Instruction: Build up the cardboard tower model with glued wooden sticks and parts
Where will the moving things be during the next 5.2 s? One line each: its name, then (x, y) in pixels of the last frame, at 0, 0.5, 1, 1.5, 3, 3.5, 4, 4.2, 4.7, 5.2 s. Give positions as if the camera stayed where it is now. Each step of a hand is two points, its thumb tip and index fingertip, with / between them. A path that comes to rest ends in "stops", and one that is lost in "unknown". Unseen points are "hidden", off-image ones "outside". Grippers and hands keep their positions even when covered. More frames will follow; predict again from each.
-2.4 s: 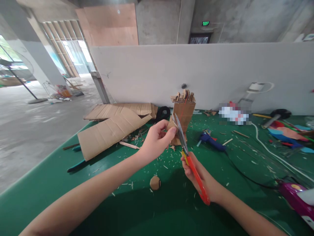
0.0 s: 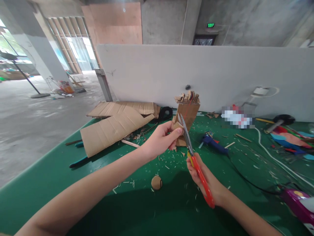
left hand: (183, 129)/(176, 136) (184, 131)/(175, 138) (181, 127)/(173, 130) (180, 127)/(180, 134) (181, 129)/(177, 136) stops

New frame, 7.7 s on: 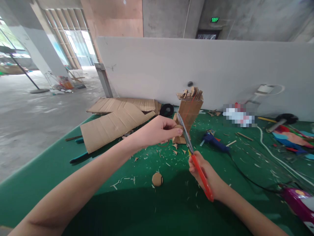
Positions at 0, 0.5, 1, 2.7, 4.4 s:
small cardboard piece: (179, 128) (178, 124) (178, 120) (179, 122) (178, 123)
left hand: (184, 132)/(175, 139) (178, 127)/(181, 123) (178, 122)/(175, 118) (179, 124)/(175, 124) (178, 125)/(177, 124)

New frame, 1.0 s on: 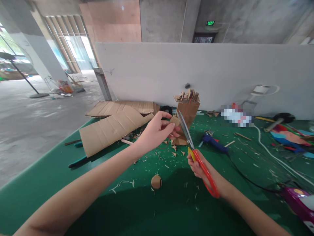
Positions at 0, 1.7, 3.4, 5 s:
left hand: (175, 124)/(172, 120) (176, 126)/(172, 126) (176, 127)/(174, 126) (178, 132)/(177, 133)

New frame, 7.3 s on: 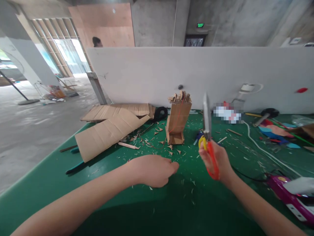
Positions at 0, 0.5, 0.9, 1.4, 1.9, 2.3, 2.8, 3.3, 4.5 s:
red and yellow scissors: (208, 140) (205, 130) (187, 123) (187, 127) stops
cardboard disc with black marking: (155, 181) (155, 182) (157, 172) (160, 165) (164, 162) stops
blue hot glue gun: (199, 136) (199, 136) (199, 136) (199, 136) (216, 135) (203, 141) (181, 150) (179, 151) (177, 154)
left hand: (162, 176)/(173, 176) (159, 191)/(158, 180) (156, 175)/(157, 175) (160, 168)/(160, 167) (162, 165)/(163, 164) (166, 165)/(166, 154) (164, 164)/(164, 159) stops
right hand: (196, 149)/(203, 152) (201, 132)/(209, 136) (186, 123)/(189, 122) (197, 125)/(196, 124) (210, 137)/(214, 133) (201, 144)/(202, 147) (185, 156)/(185, 156) (184, 157)/(187, 160) (183, 158)/(184, 159)

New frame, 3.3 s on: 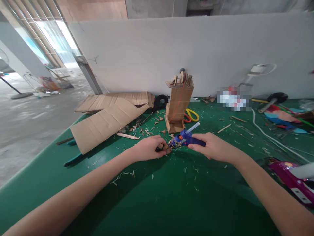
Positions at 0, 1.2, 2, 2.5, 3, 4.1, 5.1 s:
blue hot glue gun: (187, 138) (184, 142) (181, 142) (181, 143) (182, 142) (176, 146) (178, 145)
right hand: (188, 145)/(190, 148) (187, 147)/(187, 147) (186, 146)/(185, 144) (185, 147)/(184, 144) (188, 146)/(186, 141) (187, 149)/(185, 146) (186, 148)/(185, 144)

